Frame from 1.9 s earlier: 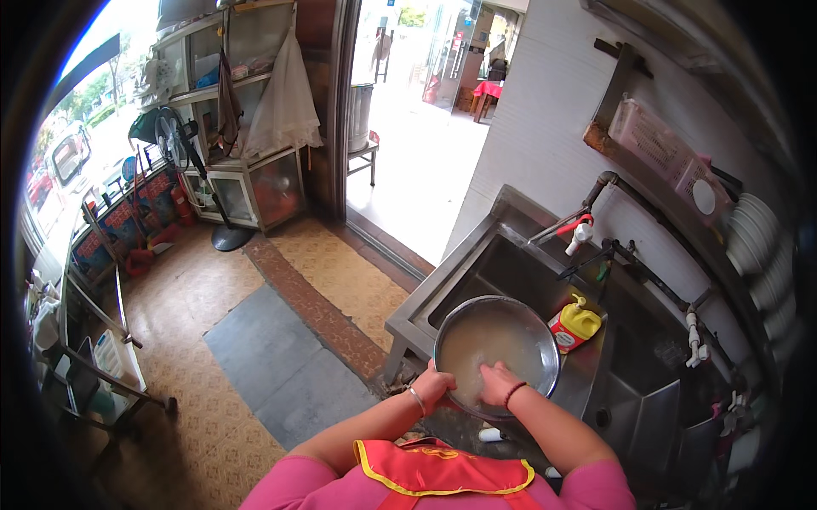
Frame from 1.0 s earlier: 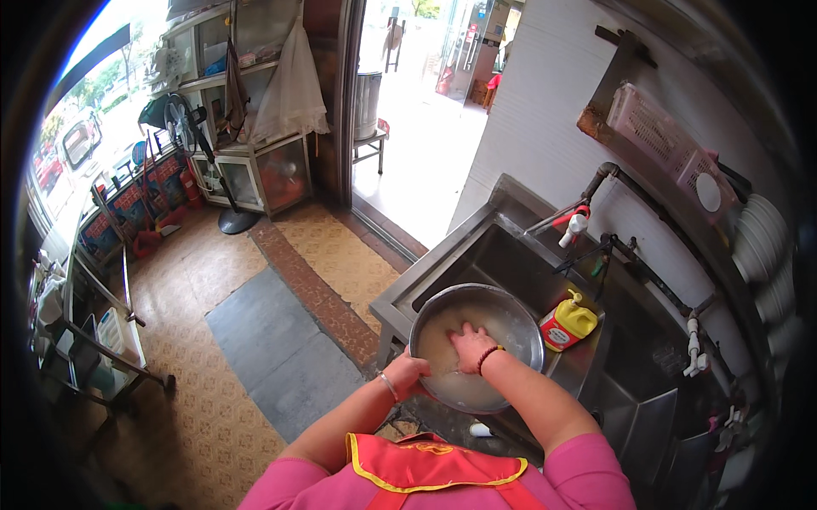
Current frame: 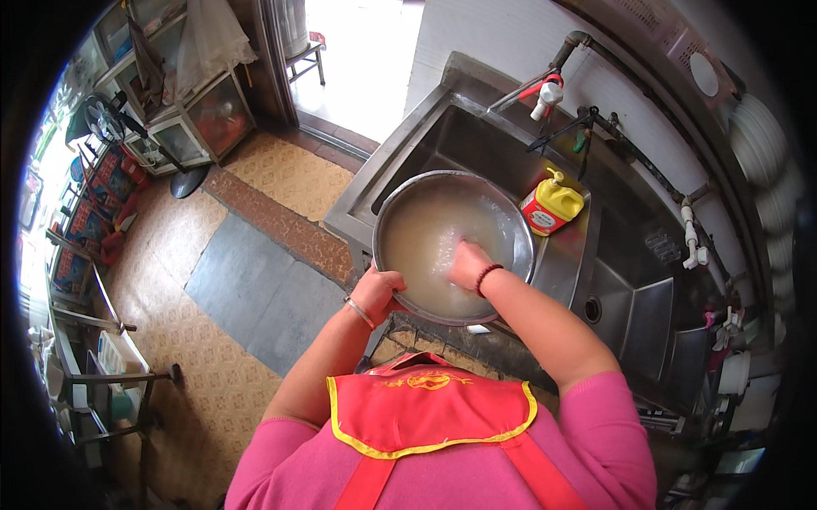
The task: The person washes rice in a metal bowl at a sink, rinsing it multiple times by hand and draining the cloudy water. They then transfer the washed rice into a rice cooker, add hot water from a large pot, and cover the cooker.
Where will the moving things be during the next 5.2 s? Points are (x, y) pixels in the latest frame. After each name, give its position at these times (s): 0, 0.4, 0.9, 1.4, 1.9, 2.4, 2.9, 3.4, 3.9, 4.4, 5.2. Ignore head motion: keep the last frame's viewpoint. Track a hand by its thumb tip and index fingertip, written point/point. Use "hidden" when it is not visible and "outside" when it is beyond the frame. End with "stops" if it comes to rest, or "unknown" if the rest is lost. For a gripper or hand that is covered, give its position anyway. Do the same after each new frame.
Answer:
right hand: (447, 274)/(455, 245) (427, 227)/(422, 216) (450, 270)/(444, 238) (449, 273)/(436, 263) (437, 277)/(420, 245) (471, 237)/(470, 236) (460, 295)/(465, 246) (419, 251)/(414, 230) (453, 268)/(434, 243) (458, 253)/(462, 254) (454, 266)/(456, 231)

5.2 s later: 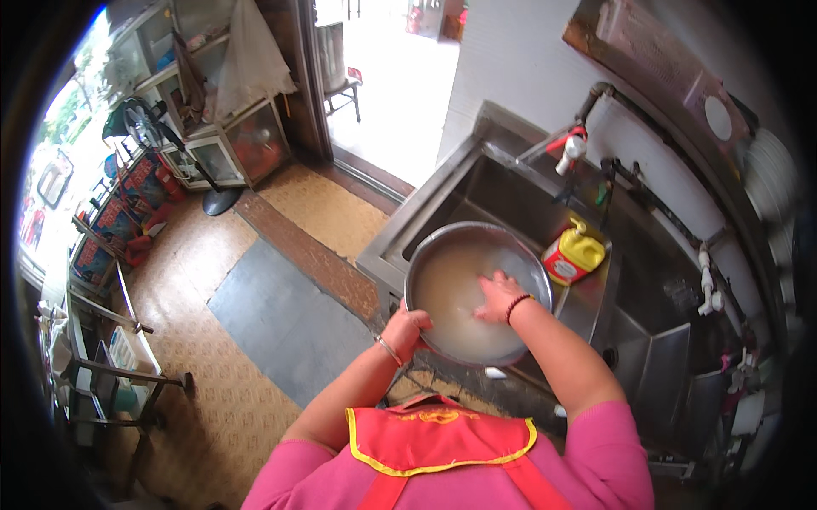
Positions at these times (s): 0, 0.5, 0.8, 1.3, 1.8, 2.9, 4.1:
right hand: (476, 313)/(480, 280) (457, 302)/(456, 295) (432, 297)/(433, 273) (480, 323)/(469, 293) (503, 298)/(503, 284) (440, 316)/(434, 286) (451, 278)/(459, 253)

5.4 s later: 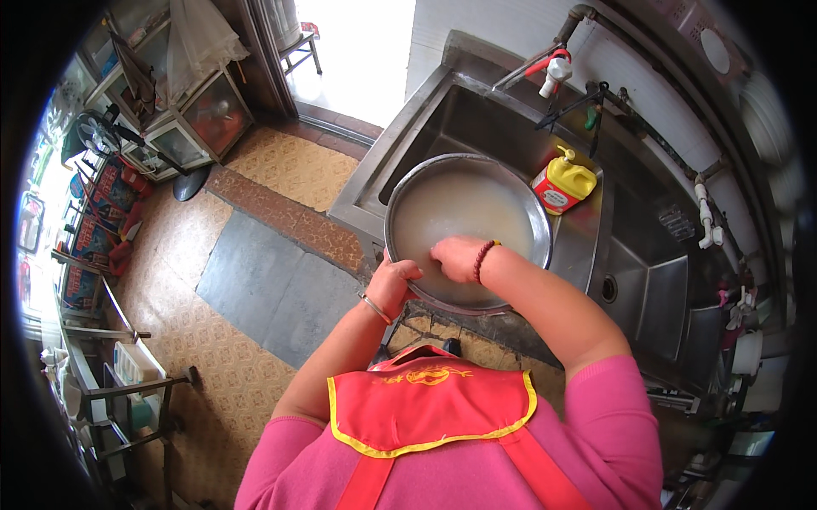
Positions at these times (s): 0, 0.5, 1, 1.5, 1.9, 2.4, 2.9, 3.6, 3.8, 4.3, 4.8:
left hand: (416, 269)/(413, 245) (419, 266)/(422, 247) (421, 270)/(416, 247) (418, 267)/(421, 252) (402, 269)/(413, 264) (395, 263)/(403, 259) (397, 259)/(396, 255) (399, 246)/(405, 245) (400, 244)/(407, 243) (399, 237)/(405, 237) (413, 222)/(416, 229)
right hand: (454, 265)/(440, 265) (459, 201)/(453, 203) (418, 243)/(418, 242) (492, 248)/(500, 245) (527, 220)/(528, 199) (521, 224)/(519, 196) (518, 225)/(513, 200) (514, 223)/(509, 200) (512, 224)/(508, 201) (512, 220)/(505, 202) (509, 223)/(502, 203)

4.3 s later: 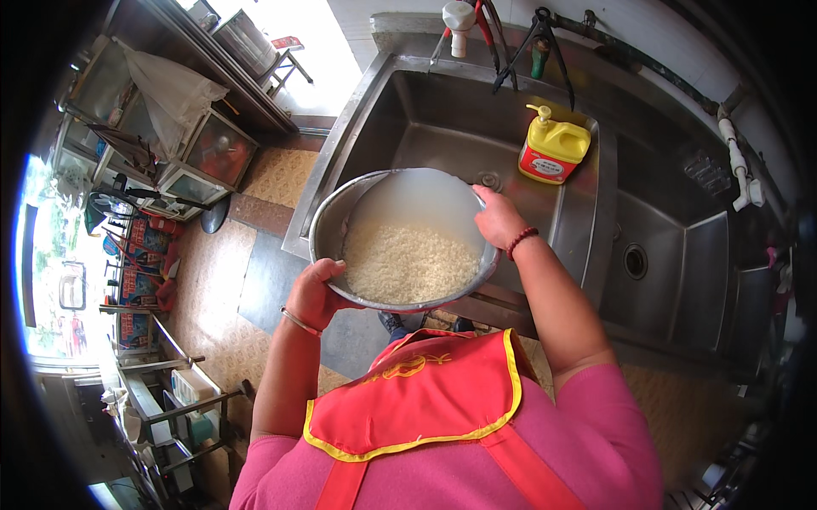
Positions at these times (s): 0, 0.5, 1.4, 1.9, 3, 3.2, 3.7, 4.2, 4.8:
left hand: (336, 265)/(353, 257) (336, 251)/(354, 251) (334, 238)/(353, 243) (335, 232)/(354, 239) (336, 221)/(353, 233) (337, 219)/(353, 233) (338, 217)/(354, 233) (337, 214)/(352, 230) (339, 245)/(352, 246)
right hand: (481, 210)/(474, 188) (479, 214)/(469, 192) (478, 220)/(472, 199) (477, 220)/(470, 205) (477, 223)/(469, 211) (476, 222)/(468, 211) (475, 222)/(466, 215) (476, 224)/(465, 217) (482, 215)/(475, 191)

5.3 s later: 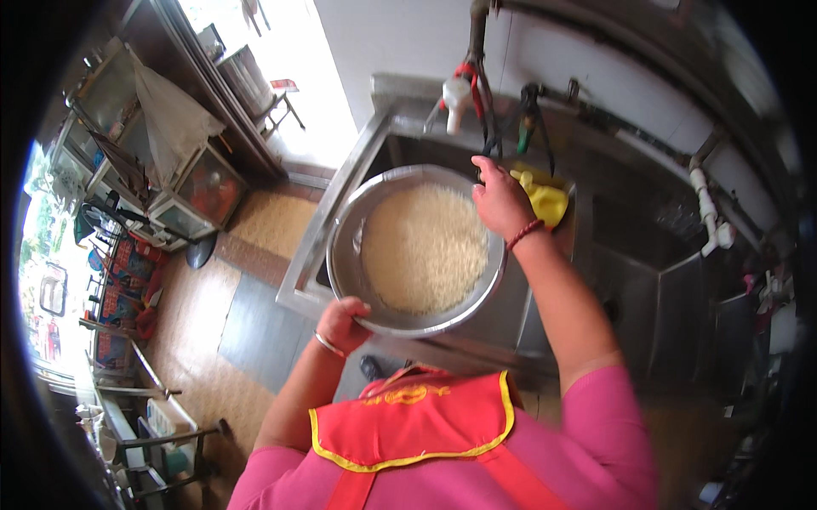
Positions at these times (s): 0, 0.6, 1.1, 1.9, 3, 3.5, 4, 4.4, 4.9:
metal bowl of rice: (416, 251) (427, 246) (421, 230) (411, 226) (426, 247) (415, 237) (417, 236) (394, 262) (372, 304)
left hand: (362, 308)/(370, 301) (391, 303)/(402, 286) (385, 287)/(397, 269) (370, 281)/(383, 264) (381, 295)/(395, 279) (377, 291)/(389, 273) (379, 294)/(390, 276) (357, 326)/(363, 307) (343, 367)/(352, 340)
right hand: (476, 185)/(478, 161) (448, 98)/(464, 92) (456, 105)/(449, 79) (485, 211)/(485, 185) (497, 230)/(498, 212) (480, 121)/(464, 85) (441, 99)/(473, 94) (450, 92)/(463, 94) (365, 288)/(366, 264)

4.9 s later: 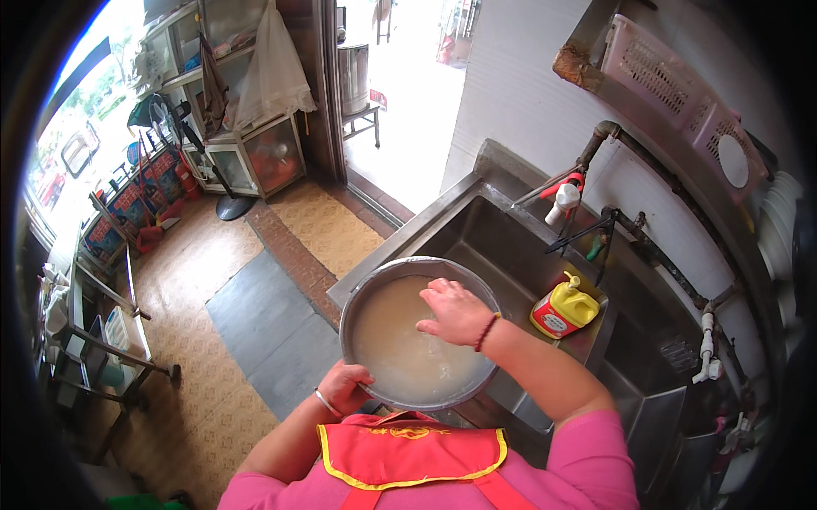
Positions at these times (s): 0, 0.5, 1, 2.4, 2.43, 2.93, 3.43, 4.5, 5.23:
right hand: (422, 317)/(430, 296) (386, 340)/(386, 315) (432, 370)/(422, 367) (386, 342)/(380, 318) (388, 348)/(378, 321) (435, 340)/(420, 319) (435, 322)/(447, 317) (393, 346)/(389, 315) (413, 351)/(413, 349)

